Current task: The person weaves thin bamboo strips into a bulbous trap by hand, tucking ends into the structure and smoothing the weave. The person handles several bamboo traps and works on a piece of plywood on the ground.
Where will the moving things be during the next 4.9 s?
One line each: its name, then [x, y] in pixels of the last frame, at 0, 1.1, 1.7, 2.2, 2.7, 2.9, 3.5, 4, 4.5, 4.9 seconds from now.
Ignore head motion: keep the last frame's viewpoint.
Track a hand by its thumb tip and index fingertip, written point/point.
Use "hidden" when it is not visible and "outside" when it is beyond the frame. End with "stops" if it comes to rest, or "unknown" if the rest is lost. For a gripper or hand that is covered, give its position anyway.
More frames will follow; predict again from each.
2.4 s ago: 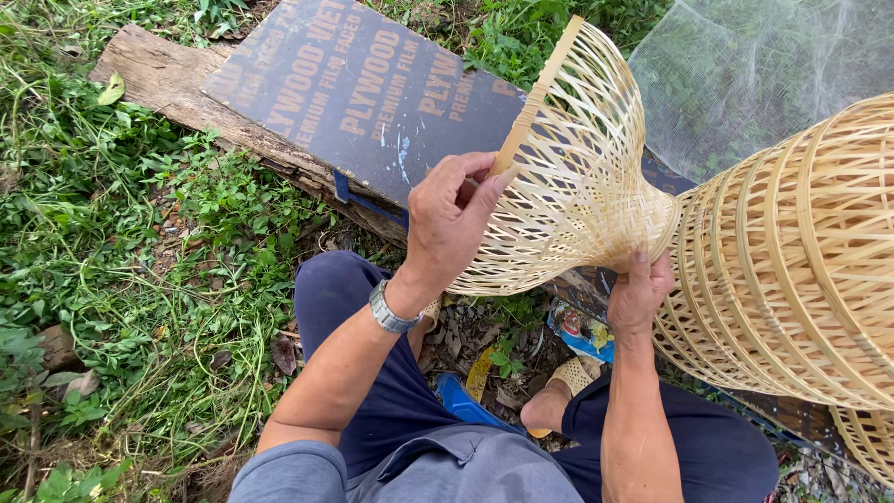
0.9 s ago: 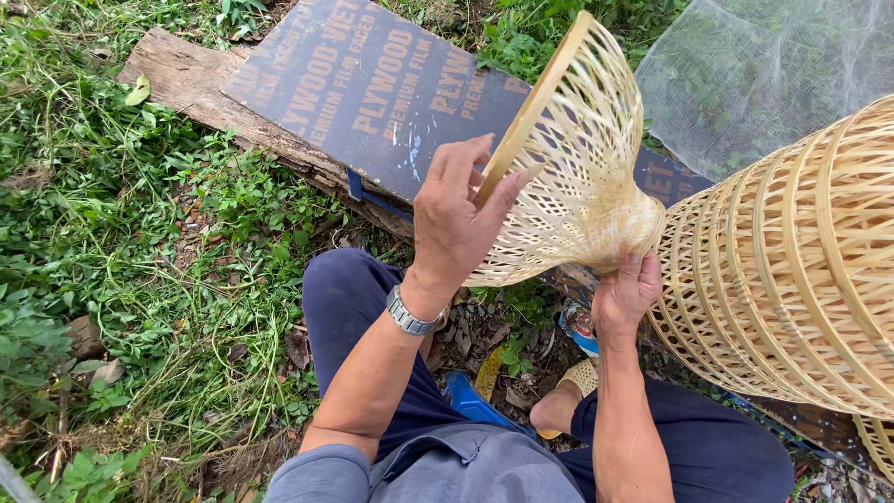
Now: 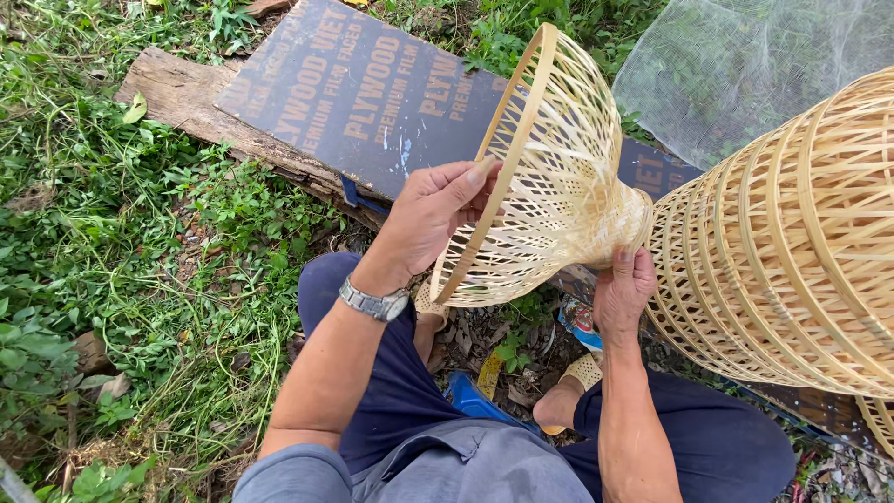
bell-shaped woven bamboo trap: [552, 184] [553, 181] [546, 187] [549, 180] [552, 174] [546, 156] [553, 148] [553, 141] [549, 147] [556, 133]
left hand: [479, 170]/[506, 168] [480, 189]/[508, 192] [489, 209]/[471, 193] [475, 180]/[463, 170] [482, 163]/[474, 152] [458, 156]/[480, 150] [486, 166]/[474, 151] [462, 192]/[482, 188] [466, 193]/[476, 188] [458, 195]/[475, 180]
right hand: [625, 251]/[619, 243] [632, 245]/[625, 237] [618, 262]/[613, 251] [611, 255]/[606, 247] [615, 245]/[606, 243] [630, 213]/[617, 208] [634, 201]/[623, 198] [643, 181]/[631, 181] [636, 186]/[626, 182] [655, 153]/[644, 157]

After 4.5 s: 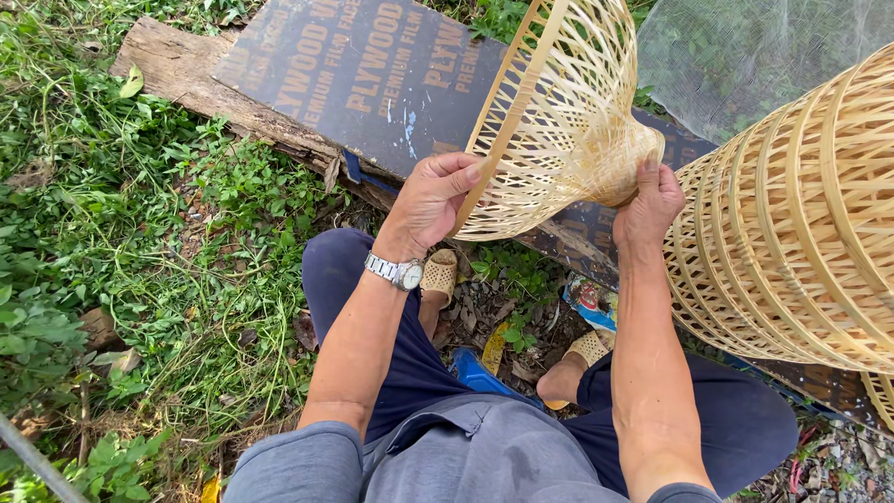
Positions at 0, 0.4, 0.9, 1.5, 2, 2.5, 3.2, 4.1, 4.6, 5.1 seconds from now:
bell-shaped woven bamboo trap: [562, 119] [569, 104] [597, 110] [597, 110] [542, 99] [534, 116] [544, 134] [541, 134] [548, 135] [554, 131]
left hand: [475, 168]/[485, 163] [467, 170]/[484, 155] [437, 157]/[423, 126] [406, 139]/[414, 132] [400, 122]/[430, 109] [438, 164]/[455, 166] [476, 178]/[451, 159] [488, 174]/[455, 144] [480, 189]/[449, 165] [470, 177]/[462, 189]
right hand: [650, 160]/[641, 157] [672, 125]/[660, 129] [668, 146]/[656, 133] [666, 149]/[648, 141] [669, 56]/[666, 78] [571, 40]/[599, 56] [566, 197]/[569, 187] [533, 214]/[538, 197] [577, 193]/[608, 173] [576, 156]/[604, 112]

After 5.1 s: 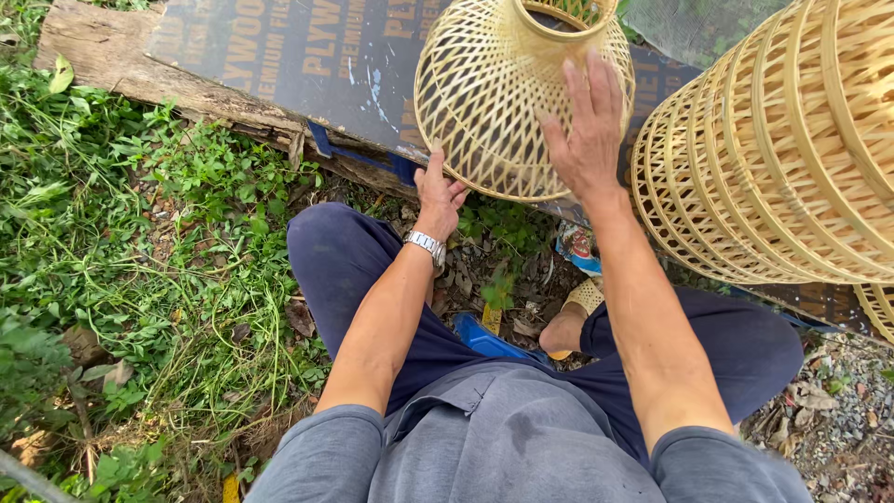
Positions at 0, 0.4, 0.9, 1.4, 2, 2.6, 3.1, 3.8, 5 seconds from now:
bell-shaped woven bamboo trap: [521, 87] [503, 83] [518, 87] [507, 89] [511, 94] [520, 110] [520, 110] [518, 113] [531, 119]
left hand: [437, 147]/[430, 161] [411, 145]/[435, 134] [430, 156]/[448, 115] [442, 162]/[476, 119] [450, 166]/[489, 130] [389, 146]/[468, 111] [419, 153]/[488, 126] [410, 156]/[486, 125] [413, 135]/[479, 113]
right hand: [548, 112]/[573, 60] [557, 19]/outside [496, 163]/[527, 144] [493, 170]/[525, 144] [499, 169]/[530, 147] [498, 183]/[529, 158] [490, 181]/[525, 147] [499, 178]/[530, 145] [493, 187]/[517, 153]

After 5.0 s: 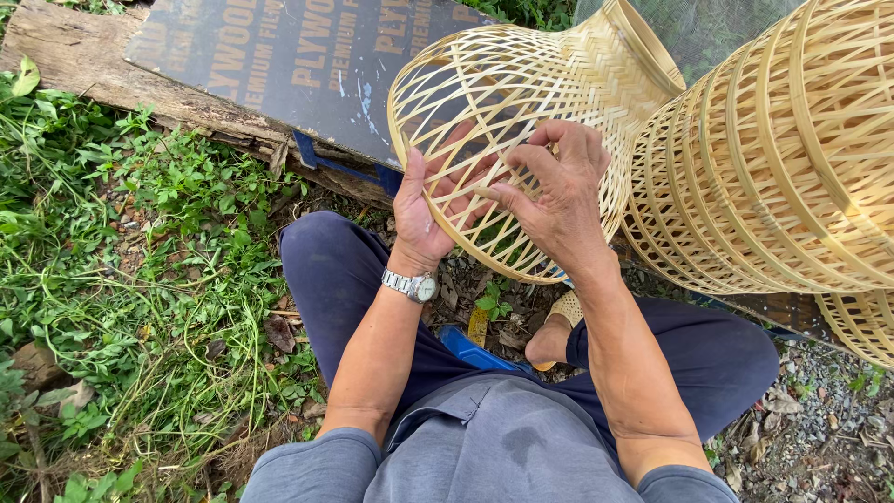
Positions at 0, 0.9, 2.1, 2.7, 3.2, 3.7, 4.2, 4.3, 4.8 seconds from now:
bell-shaped woven bamboo trap: [524, 133] [510, 132] [484, 81] [487, 89] [497, 93] [519, 118] [522, 125] stops
left hand: [407, 146]/[472, 126] [393, 146]/[452, 114] [421, 166]/[457, 139] [435, 173]/[473, 147] [473, 188]/[511, 165] [386, 170]/[445, 145] [397, 166]/[423, 159] [397, 163]/[425, 157] [404, 165]/[432, 153]
right hand: [487, 198]/[511, 165] [601, 43]/outside [478, 151]/[508, 123] [475, 150]/[508, 128] [589, 58]/[650, 4] [603, 58]/[624, 32] [508, 215]/[544, 185] [508, 210]/[546, 180] [507, 192]/[527, 176]

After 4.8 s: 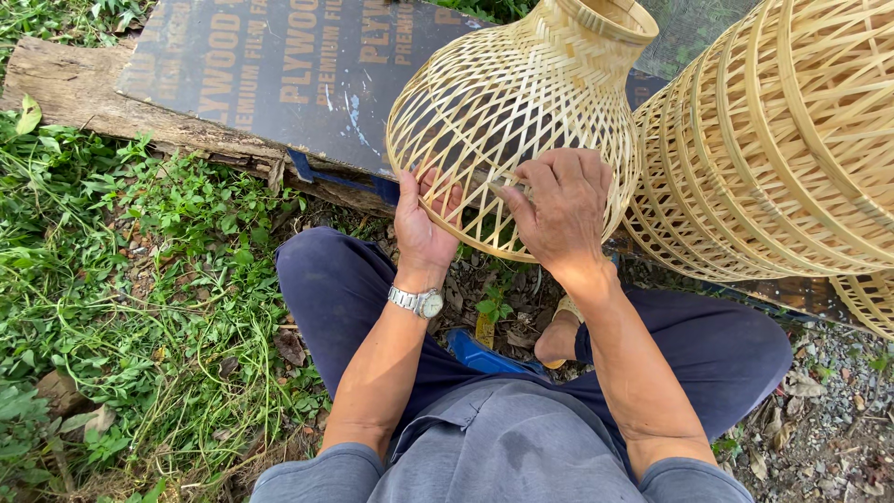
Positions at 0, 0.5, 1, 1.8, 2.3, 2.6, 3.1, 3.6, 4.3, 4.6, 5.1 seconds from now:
bell-shaped woven bamboo trap: [517, 126] [517, 131] [517, 129] [510, 128] [517, 131] [515, 127] [499, 121] [492, 117] [488, 113] [490, 117] [502, 110]
left hand: [395, 174]/[422, 160] [404, 174]/[429, 161] [390, 172]/[416, 155] [383, 170]/[404, 154] [395, 173]/[417, 158] [394, 175]/[417, 159] [396, 175]/[420, 158] [395, 180]/[413, 159] [424, 186]/[433, 191] [415, 175]/[413, 193] [505, 94]/[508, 50]
right hand: [499, 195]/[518, 177] [554, 109]/[613, 54] [566, 25]/outside [584, 210]/[571, 189] [529, 212]/[548, 181] [529, 203]/[550, 188] [513, 205]/[529, 180] [492, 195]/[540, 150] [549, 94]/[556, 72] [570, 141]/[586, 126] [568, 224]/[576, 219]

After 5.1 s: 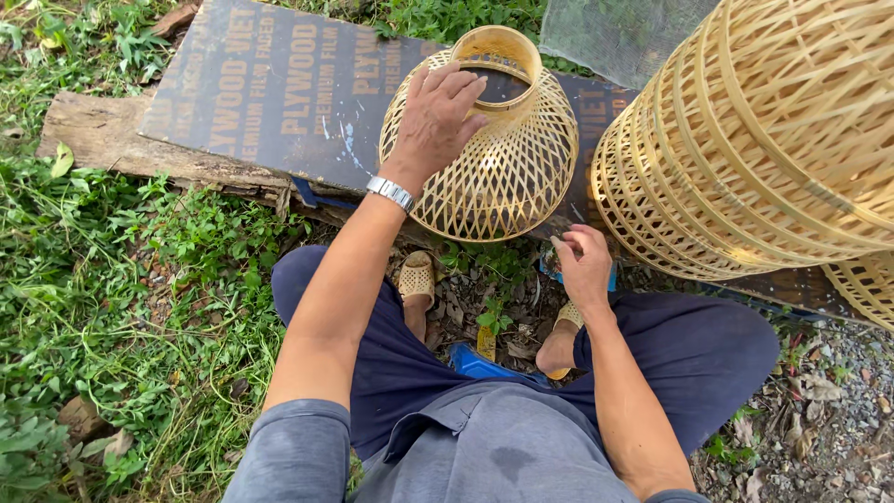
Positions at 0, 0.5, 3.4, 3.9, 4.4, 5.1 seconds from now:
bell-shaped woven bamboo trap: [481, 137] [474, 127] hidden hidden [260, 82] [262, 81]
left hand: [483, 122]/[482, 83] [485, 85]/[477, 89] unknown
right hand: [556, 241]/[564, 236] [550, 244]/[556, 240] [583, 251]/[576, 248] [582, 252]/[577, 250] [590, 247]/[586, 248] [590, 248]/[588, 251]

